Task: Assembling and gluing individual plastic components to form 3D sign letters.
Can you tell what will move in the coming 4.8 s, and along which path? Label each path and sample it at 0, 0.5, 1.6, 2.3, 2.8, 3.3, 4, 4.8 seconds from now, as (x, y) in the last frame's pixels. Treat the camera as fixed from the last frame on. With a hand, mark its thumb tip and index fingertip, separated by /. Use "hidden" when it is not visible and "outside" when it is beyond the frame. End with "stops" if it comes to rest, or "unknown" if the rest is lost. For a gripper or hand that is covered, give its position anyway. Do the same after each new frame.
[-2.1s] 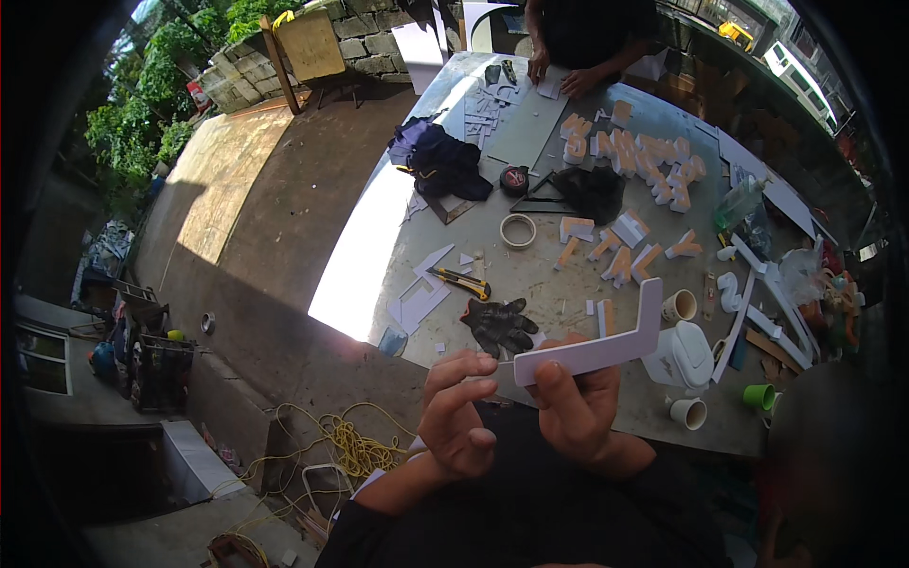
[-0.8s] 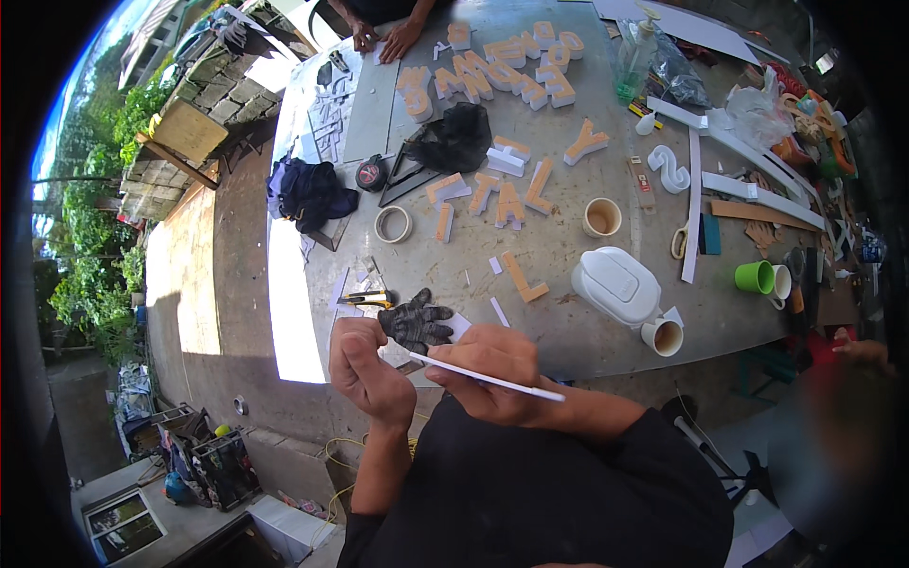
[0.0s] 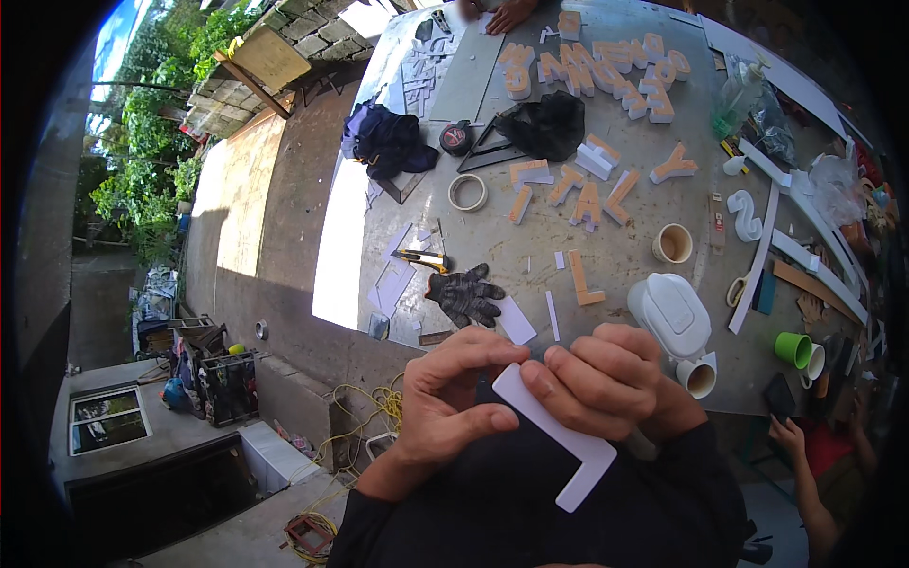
flat white L-shaped backing plate: (561, 430) (526, 434) (484, 442) (484, 438) (475, 442) (454, 375) (476, 367) (465, 336)
left hand: (517, 421)/(516, 354) (501, 465)/(496, 407) (407, 396)/(425, 396) (450, 425)/(461, 427) (436, 454)/(454, 422) (439, 372)/(423, 362) (447, 347)/(467, 318) (447, 300)/(475, 295)
right hand: (544, 373)/(534, 370) (553, 427)/(521, 387) (483, 455)/(479, 434) (495, 443)/(493, 427) (490, 448)/(490, 426) (466, 395)/(474, 382) (462, 346)/(463, 366) (584, 308)/(593, 297)

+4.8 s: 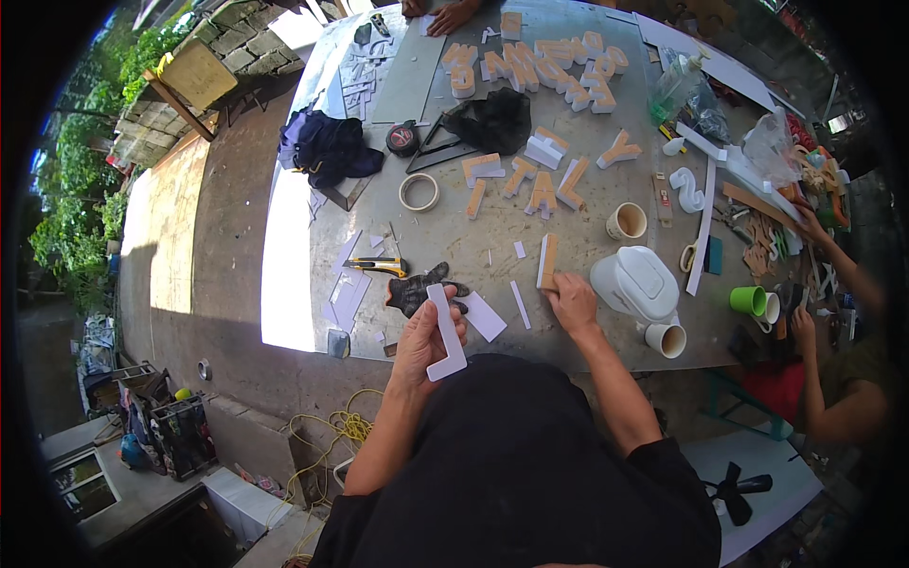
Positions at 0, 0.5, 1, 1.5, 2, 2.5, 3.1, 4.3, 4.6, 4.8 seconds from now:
flat white L-shaped backing plate: (449, 335) (463, 308) (429, 312) hidden hidden hidden (413, 286) (380, 291) (378, 308) (367, 311)
white 3D letter L with brown paper face: (547, 264) (500, 315) (471, 332) (448, 344) (432, 352) (416, 320) (408, 298) (370, 308) (365, 317) (355, 323)
left hand: (426, 300)/(451, 292) (449, 289)/(477, 279) (412, 315)/(456, 284) (383, 325)/(423, 270) (361, 344)/(380, 258) (361, 377)/(402, 258) (428, 348)/(406, 277) (401, 315)/(399, 269) (406, 338)/(397, 283) (398, 348)/(384, 288)
right hand: (548, 294)/(556, 281) (504, 366)/(510, 339) (476, 376)/(477, 352) (467, 385)/(459, 361) (461, 403)/(452, 382) (447, 380)/(431, 354) (465, 343)/(440, 312) (430, 409)/(430, 339) (427, 416)/(430, 349) (423, 418)/(423, 338)

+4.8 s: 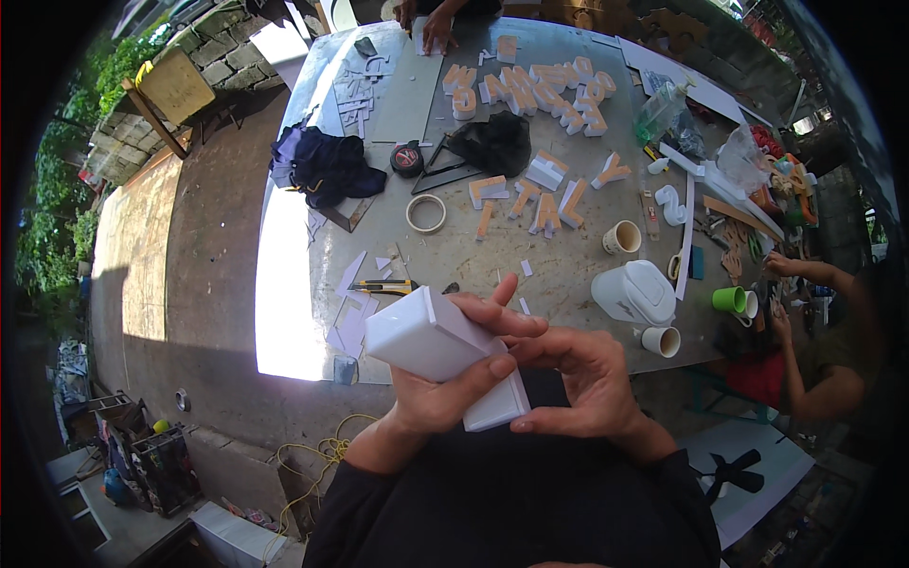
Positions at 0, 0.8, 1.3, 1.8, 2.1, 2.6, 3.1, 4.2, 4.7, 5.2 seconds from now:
flat white L-shaped backing plate: (462, 331) (473, 289) (473, 283) (408, 281) (427, 300) (506, 281) (467, 292) (429, 238) hidden hidden
white 3D letter L with brown paper face: (438, 345) (453, 311) (452, 310) (401, 309) (423, 334) (547, 282) (511, 289) (468, 255) (468, 241) (489, 270)
left hand: (507, 363)/(493, 307) (480, 330)/(495, 296) (489, 324)/(493, 293) (466, 297)/(427, 270) (504, 344)/(447, 280) (505, 398)/(479, 329) (505, 366)/(460, 325) (438, 347)/(433, 296) (411, 277)/(425, 234) (417, 269)/(445, 225)
right hand: (518, 428)/(513, 353) (517, 403)/(499, 368) (511, 395)/(496, 365) (468, 382)/(503, 311) (487, 363)/(511, 301) (608, 339)/(526, 320) (591, 337)/(507, 327) (521, 353)/(466, 331) (461, 328)/(486, 279) (486, 347)/(530, 250)

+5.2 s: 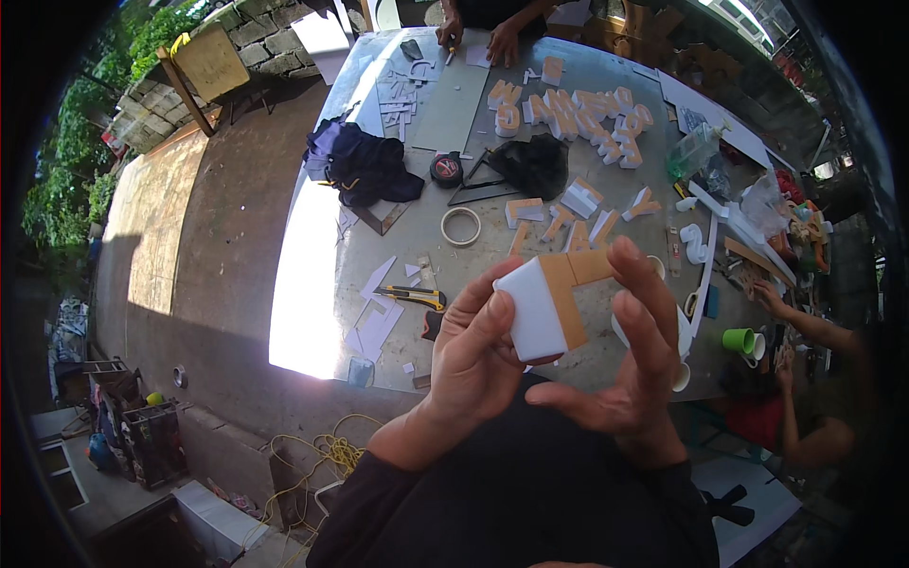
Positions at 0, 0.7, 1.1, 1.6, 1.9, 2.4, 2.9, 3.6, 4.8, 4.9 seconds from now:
flat white L-shaped backing plate: hidden hidden (547, 346) (540, 345) (567, 291) (581, 247) (533, 260) hidden hidden hidden
white 3D letter L with brown paper face: (547, 298) (573, 366) (573, 374) (568, 365) (588, 303) (598, 263) (525, 286) (558, 326) (602, 310) (611, 305)
left hand: (479, 290)/(506, 248) (553, 357)/(530, 307) (552, 380)/(512, 370) (546, 381)/(511, 352) (539, 404)/(523, 335) (549, 346)/(529, 298) (481, 326)/(502, 286) (490, 357)/(535, 317) (541, 388)/(536, 365) (558, 385)/(553, 360)
right hand: (546, 374)/(611, 292) (545, 376)/(544, 304) (549, 372)/(546, 321) (552, 361)/(547, 319) (547, 385)/(533, 356) (537, 327)/(510, 303) (542, 356)/(542, 292) (591, 351)/(592, 280) (680, 275)/(597, 224) (686, 263)/(595, 237)

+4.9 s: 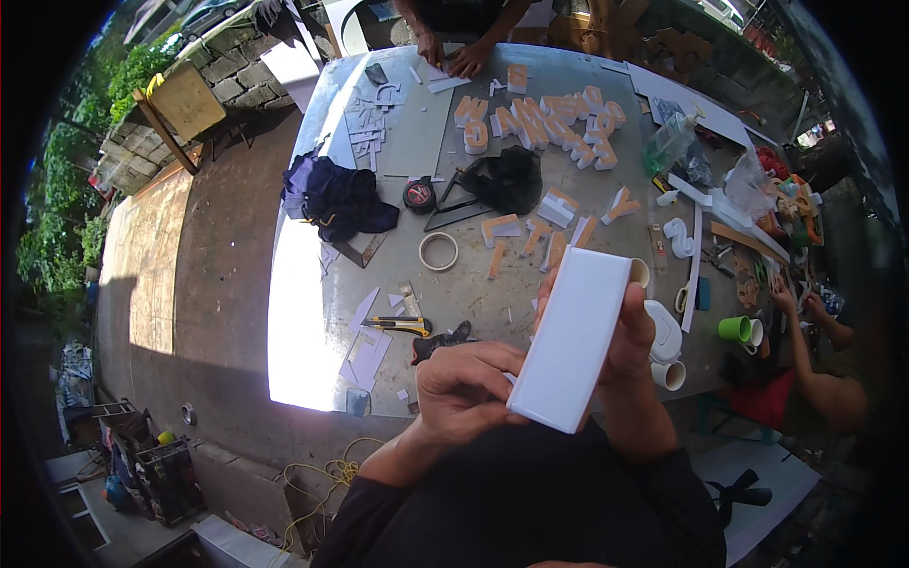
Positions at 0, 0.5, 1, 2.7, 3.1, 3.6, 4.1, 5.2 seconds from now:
flat white L-shaped backing plate: hidden hidden hidden hidden (444, 300) (459, 302) (474, 304) (413, 373)
white 3D letter L with brown paper face: (571, 338) (556, 328) (546, 329) (465, 324) (432, 333) (474, 334) (515, 315) (425, 416)
left hand: (522, 420)/(515, 398) (517, 404)/(501, 388) (499, 404)/(488, 379) (428, 357)/(482, 322) (463, 388)/(455, 325) (492, 402)/(479, 330) (495, 378)/(510, 351) (412, 394)/(459, 378)
right hand: (649, 285)/(553, 267) (630, 271)/(538, 267) (621, 275)/(539, 262) (519, 401)/(517, 346) (517, 402)/(529, 297) (532, 379)/(512, 323) (590, 336)/(506, 337) (495, 459)/(495, 385)

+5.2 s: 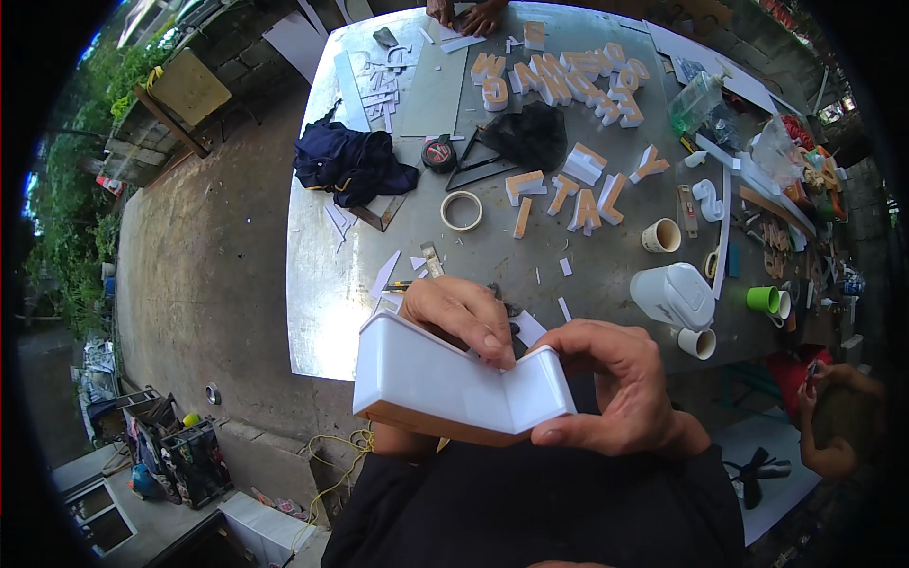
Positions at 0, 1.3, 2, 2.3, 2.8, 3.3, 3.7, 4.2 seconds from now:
flat white L-shaped backing plate: (440, 341) (526, 354) (524, 357) (505, 392) (493, 369) hidden hidden hidden
white 3D letter L with brown paper face: (454, 390) (455, 383) (465, 398) (494, 424) (495, 398) (490, 389) (486, 366) (486, 315)
left hand: (440, 365)/(493, 346) (467, 375)/(499, 376) (444, 379)/(469, 365) (407, 434)/(449, 395) (401, 421)/(442, 342) (403, 401)/(417, 334) (395, 400)/(419, 307) (470, 325)/(426, 239)
right hand: (533, 439)/(533, 354) (537, 441)/(529, 357) (542, 434)/(535, 359) (568, 441)/(552, 373) (572, 414)/(552, 355) (564, 403)/(545, 351) (554, 387)/(544, 333) (542, 345)/(545, 301)

